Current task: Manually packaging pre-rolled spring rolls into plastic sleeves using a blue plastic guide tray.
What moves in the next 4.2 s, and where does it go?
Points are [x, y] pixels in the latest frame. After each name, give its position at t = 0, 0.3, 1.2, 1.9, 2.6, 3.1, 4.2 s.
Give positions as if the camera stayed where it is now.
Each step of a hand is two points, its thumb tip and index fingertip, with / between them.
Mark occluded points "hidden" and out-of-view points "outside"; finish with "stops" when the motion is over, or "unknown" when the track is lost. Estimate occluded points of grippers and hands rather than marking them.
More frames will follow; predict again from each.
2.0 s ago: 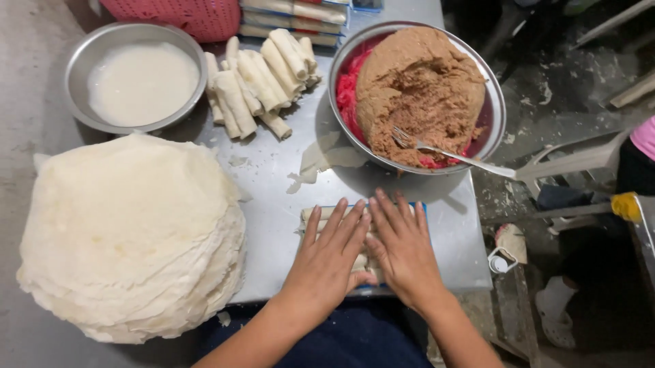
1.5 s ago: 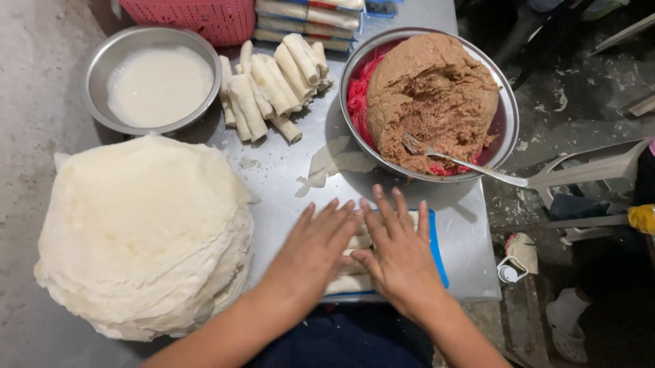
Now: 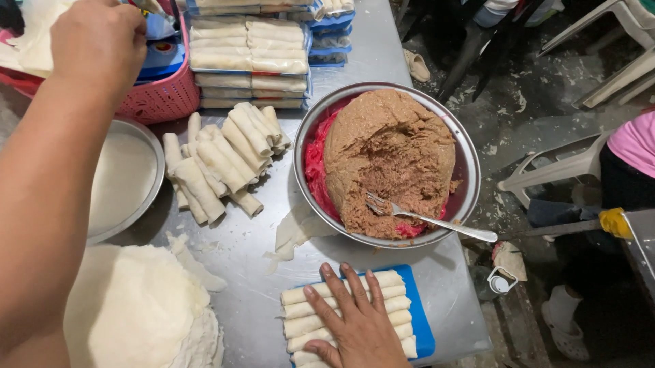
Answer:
blue plastic guide tray: [360, 317] [360, 317] [432, 327] [442, 339] [438, 352] [423, 336] [390, 358]
batch of lined-up spring rolls: [348, 319] [348, 319] [433, 322] [442, 333] [438, 347] [425, 333] [389, 355]
bunch of printed plastic sleeves: [156, 26] [175, 58] [305, 297] [306, 324] [291, 327] stops
single printed plastic sleeve: hidden hidden hidden [313, 301] [314, 296] [311, 290] [297, 287]
left hand: [135, 31]/[138, 30] [160, 52]/[163, 34] [292, 250]/[280, 262] [343, 367]/[346, 356] [339, 336]/[342, 324] [337, 337]/[331, 338] [351, 310]/[349, 310]
right hand: [304, 344]/[305, 287] outside/[324, 282] outside/[462, 290] outside/[469, 307] outside/[470, 321] outside/[453, 314] outside/[416, 340]

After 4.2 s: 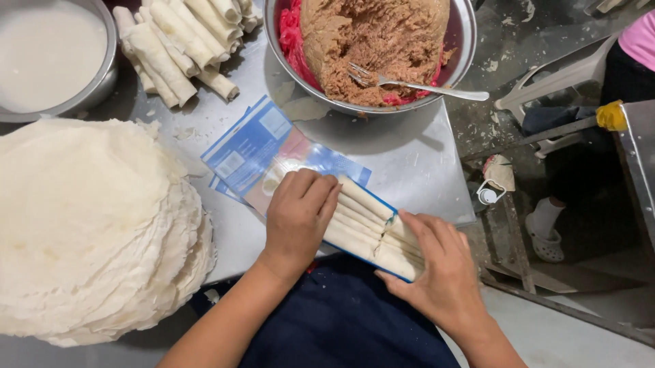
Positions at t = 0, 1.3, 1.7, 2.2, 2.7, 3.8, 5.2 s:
blue plastic guide tray: [377, 230] [362, 215] [354, 204] [337, 207] [324, 215] [322, 207] [364, 199]
batch of lined-up spring rolls: [376, 227] [360, 212] [351, 201] [336, 203] [324, 213] [303, 193] [357, 195]
single printed plastic sleeve: [278, 164] [274, 147] [278, 154] [269, 156] [277, 179] [282, 185] [349, 191]
left hand: [336, 184]/[334, 184] [315, 201]/[301, 196] [301, 196]/[298, 212] [278, 213]/[288, 199] [293, 217]/[303, 177] [235, 214]/[311, 150] [279, 196]/[266, 151]
right hand: [380, 272]/[401, 213] [362, 252]/[387, 206] [356, 244]/[383, 195] [348, 246]/[368, 194] [336, 271]/[368, 187] [366, 259]/[357, 247] [400, 240]/[391, 218]

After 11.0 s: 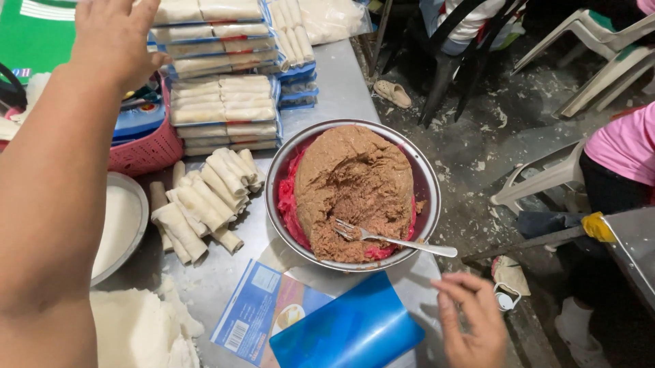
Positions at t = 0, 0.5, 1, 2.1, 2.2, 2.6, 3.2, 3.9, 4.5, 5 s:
batch of lined-up spring rolls: [205, 10] outside outside [211, 12] [210, 13] [224, 15] [242, 21] [359, 49] [345, 44] [331, 36]
single printed plastic sleeve: [205, 10] outside outside [208, 13] [208, 15] [222, 17] [242, 23] [359, 50] [345, 46] [331, 38]
stack of packaged spring rolls: [213, 43] [213, 43] [204, 30] [218, 43] [219, 43] [228, 47] [244, 56] [365, 75] [351, 66] [338, 58]
left hand: [167, 58]/outside outside outside outside/[163, 17] outside/[166, 2] outside/[207, 35] outside/[242, 34] [350, 23]/[340, 67] [320, 73]/[313, 48] [287, 71]/[315, 35]
right hand: [438, 297]/[433, 280] [286, 15]/[295, 28] outside/[279, 51] outside/[256, 25] outside/[239, 25] outside/[271, 19] outside/[241, 9] [358, 23]/[352, 44] [353, 43]/[346, 64] [336, 35]/[351, 45]

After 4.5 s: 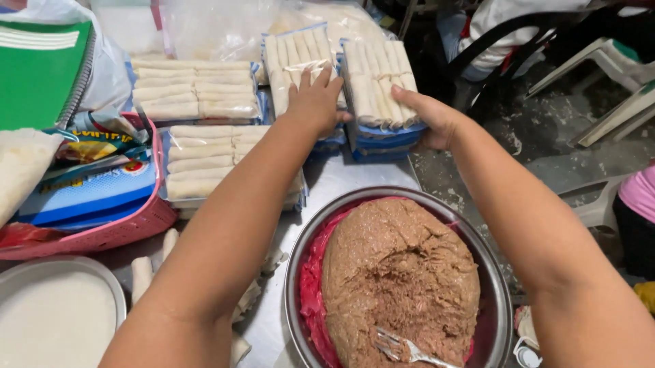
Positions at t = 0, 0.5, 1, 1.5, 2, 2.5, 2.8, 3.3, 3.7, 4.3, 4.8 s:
batch of lined-up spring rolls: [380, 82] [366, 73] [370, 98] stops
bunch of printed plastic sleeves: outside outside outside outside outside [119, 158] [177, 139] [182, 203] stops
single printed plastic sleeve: [380, 84] [366, 74] [370, 100] stops
stack of packaged spring rolls: [381, 102] [368, 94] [370, 122] stops
spring roll: hidden hidden hidden hidden hidden [201, 280] [201, 280] [201, 280] [194, 282] outside outside
spring roll: [165, 345] [165, 345] [165, 345] [165, 345] [165, 345] [165, 345] [165, 345] [165, 345] [165, 345] [165, 345] [173, 326]
left hand: [349, 115]/[340, 84] [311, 113]/[346, 71] [152, 362]/[168, 263] outside outside [36, 157]/[39, 150] [101, 146]/[48, 117] outside [170, 282]/[185, 258] outside [148, 314]/[154, 313]
right hand: [394, 85]/[380, 105] [376, 76]/[387, 84] unknown

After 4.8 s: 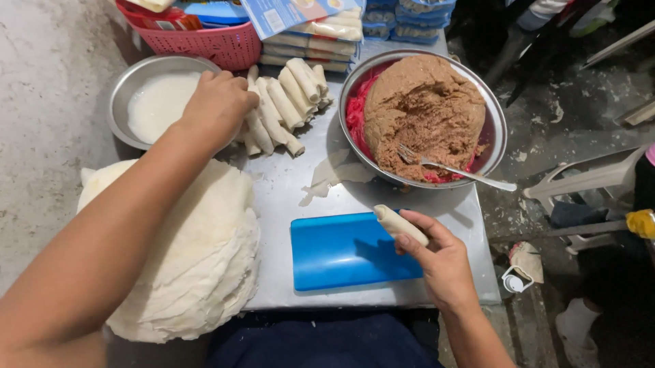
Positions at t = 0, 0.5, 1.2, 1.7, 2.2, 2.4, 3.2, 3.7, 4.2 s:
spring roll: [400, 225] [373, 230] [376, 267] [353, 246] [329, 240] [328, 241] [326, 245] [328, 243] [330, 240]
spring roll: [256, 125] [322, 214] [375, 249] [347, 232] [319, 229] stops
spring roll: hidden [247, 127] [247, 127] [247, 127] [247, 127] [247, 127] [247, 127] [248, 125] [327, 216]
left hand: [239, 115]/[244, 114] [310, 227]/[299, 215] [366, 294]/[358, 239] [338, 305]/[341, 276] [321, 262]/[322, 240] [311, 248]/[314, 225] [321, 250]/[323, 226] [319, 247]/[324, 237] [317, 244]/[319, 237]
right hand: [399, 237]/[401, 215] [389, 235]/[378, 220] [382, 268]/[380, 255] [362, 248]/[357, 224] [333, 243]/[327, 227] [343, 248]/[336, 237] [331, 252]/[326, 238] [240, 155]/[259, 134] [343, 220]/[337, 204]

